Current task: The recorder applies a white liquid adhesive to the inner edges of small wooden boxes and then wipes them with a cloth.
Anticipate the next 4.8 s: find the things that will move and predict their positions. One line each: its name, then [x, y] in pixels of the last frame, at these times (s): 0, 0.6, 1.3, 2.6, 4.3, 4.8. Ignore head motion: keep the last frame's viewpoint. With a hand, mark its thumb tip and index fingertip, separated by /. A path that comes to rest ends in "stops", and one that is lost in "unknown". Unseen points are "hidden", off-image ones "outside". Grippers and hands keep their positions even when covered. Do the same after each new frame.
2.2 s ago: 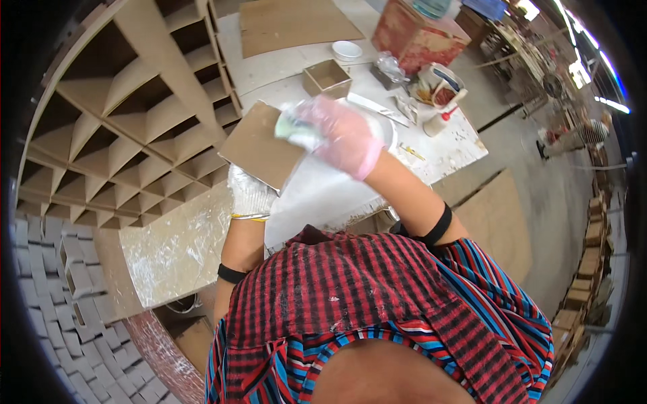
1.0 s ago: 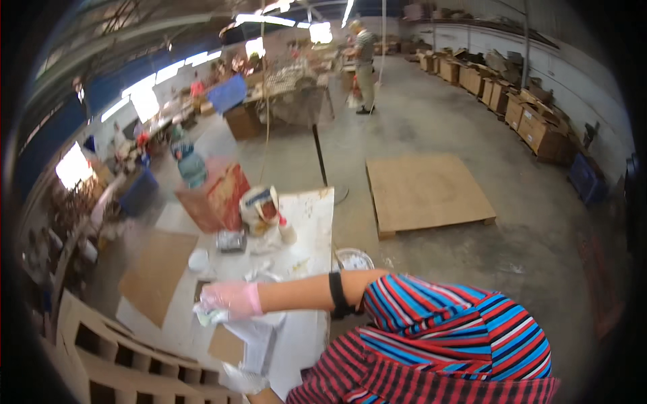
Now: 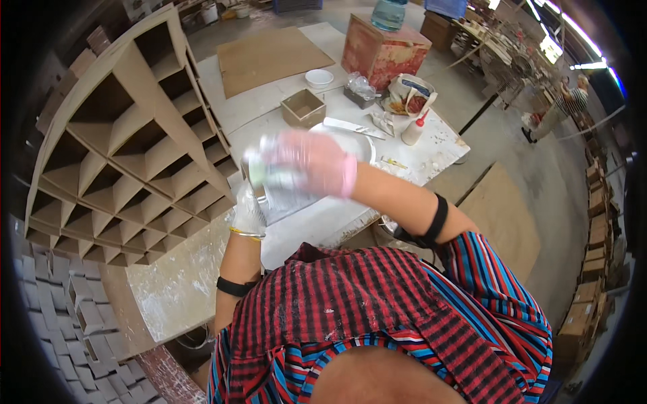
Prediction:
small open wooden box: [281, 194] [266, 202] [255, 188] [243, 175] [242, 185] [270, 192]
pale green folded cloth: [267, 172] [250, 205] [260, 217] [269, 159] [260, 189] [237, 145]
left hand: [254, 164]/[275, 158] [236, 175]/[251, 171] [236, 174]/[250, 166] [255, 172]/[248, 157] [221, 174]/[241, 160] [234, 178]/[250, 173]
right hand: [270, 180]/[249, 158] [257, 208]/[225, 198] [265, 229]/[239, 217] [270, 167]/[261, 144] [264, 192]/[247, 179] [235, 166]/[222, 144]

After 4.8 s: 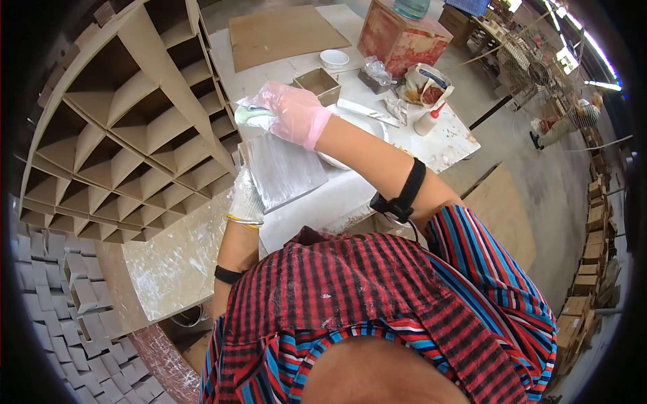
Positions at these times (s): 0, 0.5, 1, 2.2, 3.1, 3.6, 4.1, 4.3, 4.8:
small open wooden box: [282, 170] [285, 174] [268, 169] [263, 172] [250, 152] [249, 153] [255, 157] [257, 162] [269, 173]
pale green folded cloth: [256, 117] [251, 111] [255, 224] [301, 141] [260, 197] [279, 161] [288, 143] [282, 145] [270, 139]
left hand: [247, 151]/[263, 147] [252, 156]/[268, 152] [242, 152]/[258, 146] [236, 155]/[252, 148] [229, 159]/[241, 142] [234, 148]/[247, 133] [249, 146]/[255, 133] [238, 149]/[251, 138] [256, 157]/[268, 149]
right hand: [252, 139]/[239, 114] [249, 124]/[238, 108] [261, 221]/[231, 205] [304, 150]/[291, 124] [270, 192]/[250, 174] [281, 174]/[268, 152] [288, 156]/[277, 133] [284, 155]/[271, 136] [274, 165]/[255, 149]

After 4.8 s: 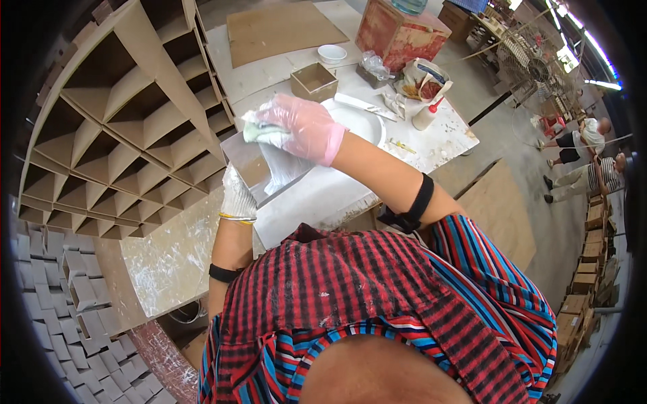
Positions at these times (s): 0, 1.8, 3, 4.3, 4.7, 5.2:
small open wooden box: [265, 167] [273, 174] [264, 184] [258, 169] [259, 175] [277, 176]
pale green folded cloth: [265, 131] [271, 109] [259, 202] [278, 121] [271, 126] [256, 121]
left hand: [252, 150]/[265, 143] [246, 162]/[262, 155] [241, 165]/[259, 155] [239, 168]/[251, 156] [229, 167]/[242, 151] [243, 163]/[261, 155]
right hand: [269, 158]/[250, 141] [273, 126]/[259, 101] [258, 194]/[230, 181] [272, 111]/[270, 104] [266, 135]/[253, 109] [252, 142]/[232, 122]

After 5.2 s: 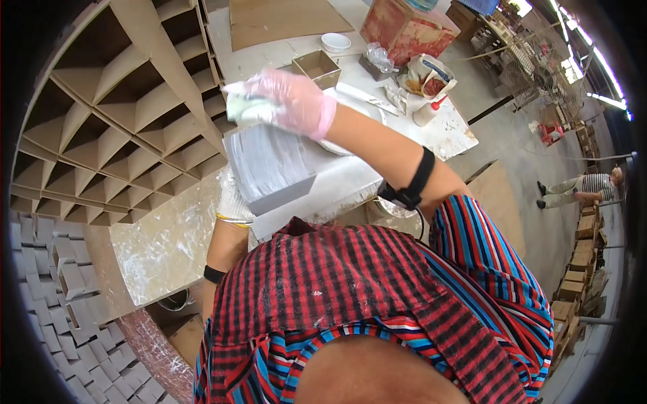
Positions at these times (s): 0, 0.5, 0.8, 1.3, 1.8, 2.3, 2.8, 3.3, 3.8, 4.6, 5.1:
small open wooden box: [270, 167] [271, 172] [274, 179] [266, 178] [261, 180] [259, 164] [253, 155] [241, 156] [273, 176] [291, 270] [256, 315]
pale green folded cloth: [251, 108] [231, 126] [221, 153] [247, 155] [240, 182] [279, 94] [297, 112] [317, 134] [248, 225] [271, 219] [228, 332]
left hand: [235, 152]/[255, 144] [241, 154]/[258, 145] [235, 156]/[255, 149] [233, 156]/[254, 145] [232, 159]/[250, 151] [225, 168]/[239, 154] [229, 159]/[241, 142] [206, 152]/[225, 135] [243, 162]/[268, 157] [245, 256]/[270, 242] [212, 314]/[230, 299]
right hand: [245, 130]/[225, 109] [231, 137]/[206, 122] [227, 161]/[199, 150] [244, 159]/[220, 141] [238, 186]/[209, 168] [272, 79]/[264, 65] [290, 96]/[282, 84] [317, 120]/[313, 106] [258, 237]/[222, 203] [267, 236]/[243, 200] [234, 339]/[198, 338]

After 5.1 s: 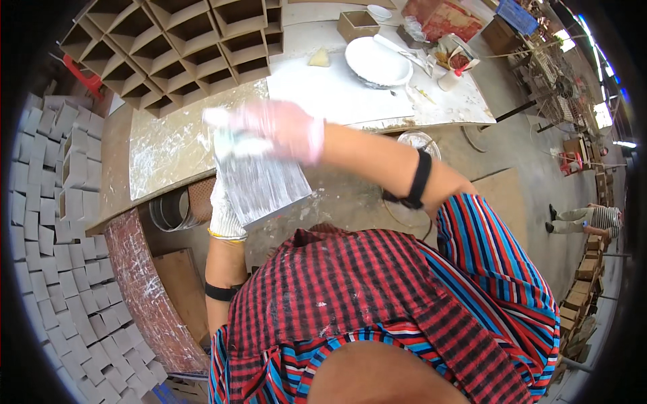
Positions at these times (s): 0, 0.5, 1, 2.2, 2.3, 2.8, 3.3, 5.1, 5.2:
small open wooden box: [263, 182] [202, 230] [170, 259] [117, 279] [113, 276] [92, 232] [74, 215] [82, 127] [81, 129]
pale green folded cloth: [238, 139] [139, 238] [108, 282] [65, 258] [65, 233] [85, 188] [116, 171] [154, 187] [154, 188]
left hand: [218, 166]/[244, 151] [157, 214]/[174, 198] [128, 252]/[142, 234] [98, 292]/[102, 274] [94, 288]/[98, 271] [81, 241]/[85, 229] [65, 216]/[71, 206] [82, 111]/[84, 112] [81, 113]/[82, 114]
right hand: [237, 162]/[204, 127] [149, 238]/[116, 225] [109, 280]/[81, 276] [69, 264]/[54, 252] [61, 237]/[51, 220] [78, 185]/[77, 170] [110, 165]/[112, 145] [151, 179]/[161, 161] [151, 179]/[161, 161]

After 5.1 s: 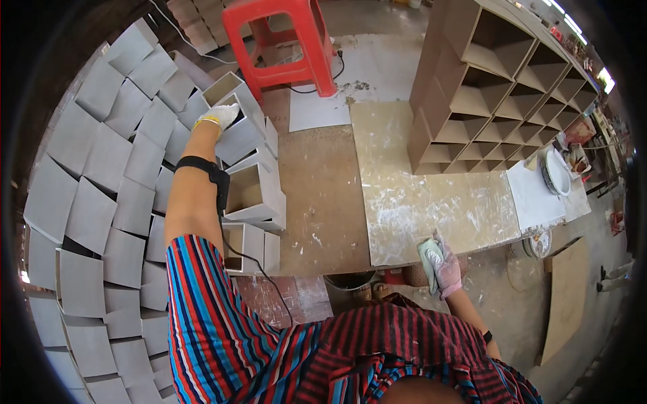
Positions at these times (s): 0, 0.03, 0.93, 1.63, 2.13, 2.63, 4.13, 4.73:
small open wooden box: [239, 133] [236, 136] [231, 129] [224, 134] [230, 131] [230, 131] hidden hidden
pale green folded cloth: [431, 263] [430, 263] [431, 267] [429, 274] [436, 274] [469, 286] [536, 194] [524, 205]
left hand: [234, 108]/[229, 110] [230, 110]/[225, 112] [197, 107]/[195, 107] [191, 113]/[192, 113] [183, 97]/[176, 98] [261, 160]/[242, 147] [587, 103]/[574, 75] [576, 88]/[563, 73]
right hand: [430, 254]/[436, 234] [428, 253]/[435, 234] [429, 257]/[436, 239] [427, 263]/[434, 246] [437, 261]/[442, 246] [484, 278]/[485, 264] [548, 199]/[549, 189] [516, 170]/[510, 164]

